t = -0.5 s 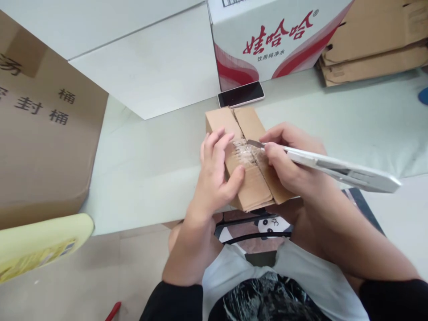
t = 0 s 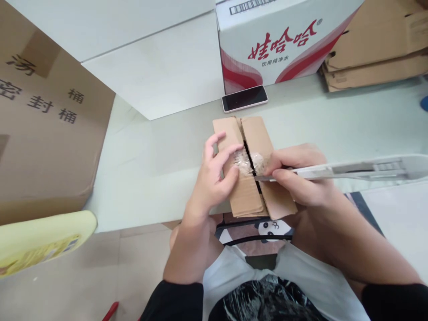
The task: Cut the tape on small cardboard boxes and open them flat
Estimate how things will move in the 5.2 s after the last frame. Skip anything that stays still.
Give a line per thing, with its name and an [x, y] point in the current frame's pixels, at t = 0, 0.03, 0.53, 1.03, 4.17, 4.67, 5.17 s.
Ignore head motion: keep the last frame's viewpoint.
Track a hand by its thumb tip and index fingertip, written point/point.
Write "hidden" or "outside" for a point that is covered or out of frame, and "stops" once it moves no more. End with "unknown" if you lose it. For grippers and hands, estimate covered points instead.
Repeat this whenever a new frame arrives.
small brown cardboard box: [253, 167] [253, 167] [241, 168] [211, 144] [249, 220] [255, 216] [219, 140]
white utility knife: [338, 171] [337, 173] [364, 156] [287, 150] [327, 151] [334, 144] [342, 137]
left hand: [240, 167]/[242, 149] [239, 166]/[240, 148] [226, 162]/[229, 159] [175, 156]/[167, 147] unknown
right hand: [270, 172]/[273, 183] [269, 173]/[272, 184] [324, 132]/[320, 131] [257, 146]/[264, 143] [283, 153]/[289, 136] [274, 141]/[286, 139] [314, 123]/[297, 128]

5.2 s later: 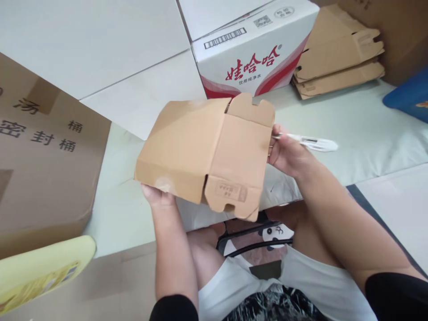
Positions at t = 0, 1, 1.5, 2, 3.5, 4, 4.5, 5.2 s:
small brown cardboard box: [207, 153] [256, 133] outside outside [342, 53] stops
white utility knife: [308, 143] [353, 158] outside outside [202, 157] [187, 155] [177, 151] [159, 162]
left hand: [137, 160]/[151, 152] [155, 168]/[159, 169] [165, 164]/[171, 161] [162, 164]/[169, 160] [212, 161]/[196, 155] [176, 161]/[186, 155] [164, 164]/[179, 152] [145, 173]/[158, 153]
right hand: [280, 134]/[273, 137] [290, 150]/[295, 149] outside [418, 44]/outside [242, 170]/[238, 154] [242, 170]/[239, 156] stops

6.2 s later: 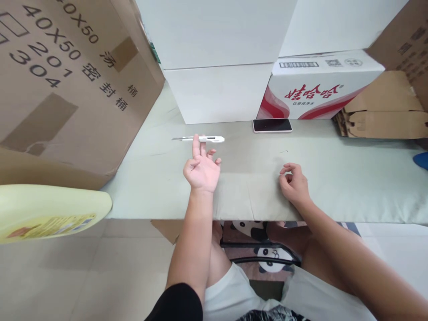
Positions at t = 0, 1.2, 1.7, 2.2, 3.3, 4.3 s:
small brown cardboard box: hidden hidden hidden hidden [133, 116] [218, 175]
white utility knife: [201, 139] [193, 138] [196, 141] [194, 151] [194, 152] [302, 199]
left hand: [198, 160]/[198, 135] [204, 167]/[191, 132] [204, 162]/[190, 135] [192, 145]/[195, 147] [190, 151]/[187, 139] [185, 151]/[171, 142]
right hand: [281, 177]/[284, 169] [281, 178]/[284, 171] [280, 178]/[283, 171] [281, 179]/[283, 172] [187, 157]/[184, 140] [285, 182]/[294, 187]

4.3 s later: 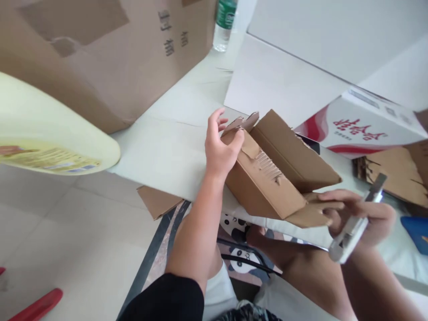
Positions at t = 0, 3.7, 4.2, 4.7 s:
small brown cardboard box: [274, 171] [323, 186] [310, 139] [318, 177]
white utility knife: [354, 225] [386, 228] [369, 208] [384, 209]
left hand: [239, 131]/[228, 116] [288, 155]/[287, 156] [263, 128]/[259, 147] [284, 165]/[274, 164]
right hand: [340, 203]/[344, 211] [363, 227]/[368, 216] [356, 203]/[345, 193] [360, 196]/[363, 193]

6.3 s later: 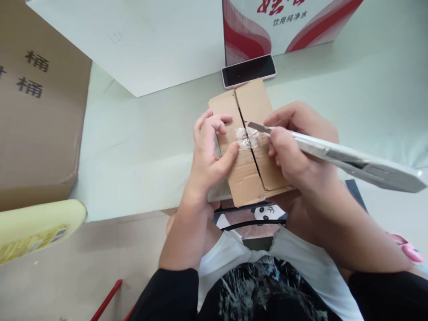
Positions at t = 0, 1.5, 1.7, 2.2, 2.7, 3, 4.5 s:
small brown cardboard box: [250, 144] [249, 144] [249, 144] [249, 144] [249, 144] [249, 144] [217, 121]
white utility knife: [334, 155] [313, 160] [317, 162] [319, 164] [322, 170] [324, 173] [278, 142]
right hand: [266, 131]/[261, 133] [259, 142]/[254, 141] [260, 142]/[255, 142] [262, 145]/[256, 145] [264, 151]/[262, 152] [265, 151]/[264, 155] [253, 138]/[263, 129]

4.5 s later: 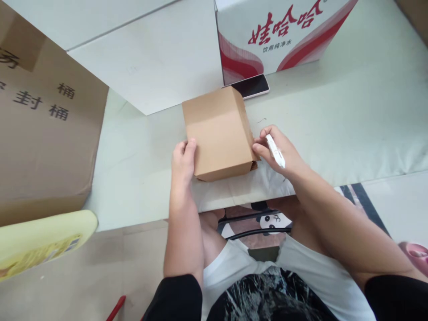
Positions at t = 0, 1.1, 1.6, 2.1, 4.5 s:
small brown cardboard box: [218, 134] [229, 123] [224, 120] [225, 122] [240, 135]
right hand: [252, 148]/[261, 140] [248, 150]/[270, 134] [252, 146]/[273, 131] [250, 143]/[275, 131] unknown

